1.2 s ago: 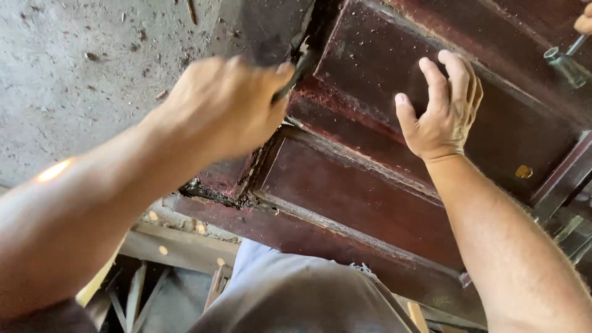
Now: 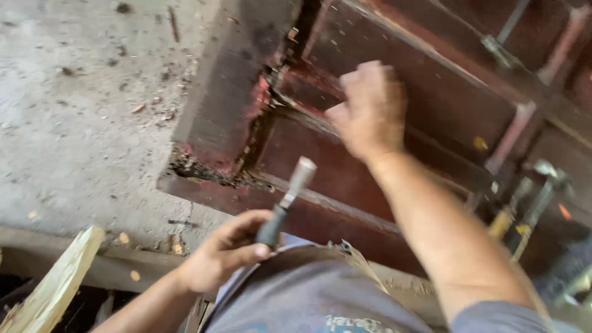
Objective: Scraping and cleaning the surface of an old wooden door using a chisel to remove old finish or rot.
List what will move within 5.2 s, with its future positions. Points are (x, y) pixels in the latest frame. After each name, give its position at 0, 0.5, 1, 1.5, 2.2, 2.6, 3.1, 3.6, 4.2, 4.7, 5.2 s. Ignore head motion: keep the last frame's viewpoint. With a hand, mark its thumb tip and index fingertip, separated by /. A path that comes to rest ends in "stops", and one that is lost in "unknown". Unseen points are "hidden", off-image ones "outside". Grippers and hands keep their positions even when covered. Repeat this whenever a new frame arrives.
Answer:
chisel with dark grey handle: (283, 207) (284, 223) (323, 192) (382, 127) (385, 111) (387, 114) (374, 106) (374, 105) (399, 110) (456, 220) (550, 327)
left hand: (268, 251)/(278, 223) (265, 265)/(281, 237) (346, 216)/(338, 199) (379, 147)/(375, 138) (353, 133)/(358, 115) (352, 133)/(357, 115) (353, 131)/(358, 115) (350, 132)/(354, 116) (350, 135)/(357, 119) (361, 140)/(367, 127) (361, 160)/(373, 146)
right hand: (333, 108)/(350, 96) (381, 140)/(399, 120) (371, 210)/(354, 162) (396, 150)/(390, 122) (398, 124)/(395, 110) (398, 126)/(396, 113) (385, 118)/(383, 106) (385, 121)/(385, 105) (412, 133)/(414, 112) (450, 261)/(469, 245) (533, 320)/(550, 317)

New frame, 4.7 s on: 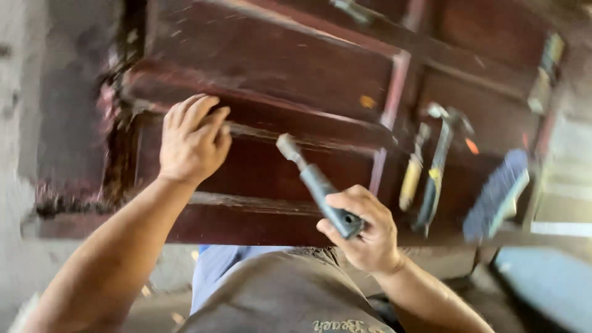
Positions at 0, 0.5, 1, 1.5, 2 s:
chisel with dark grey handle: (314, 180) (453, 260) (442, 225) (464, 259) outside
claw hammer with black and yellow handle: (438, 165) (438, 165) (441, 171) (449, 178) (20, 328)
left hand: (223, 126)/(225, 111) (235, 146)/(238, 129) (382, 262)/(385, 247) (330, 297)/(327, 279) outside
right hand: (321, 224)/(330, 202) (437, 258)/(451, 250) (432, 229)/(447, 212) (455, 243)/(454, 242) outside

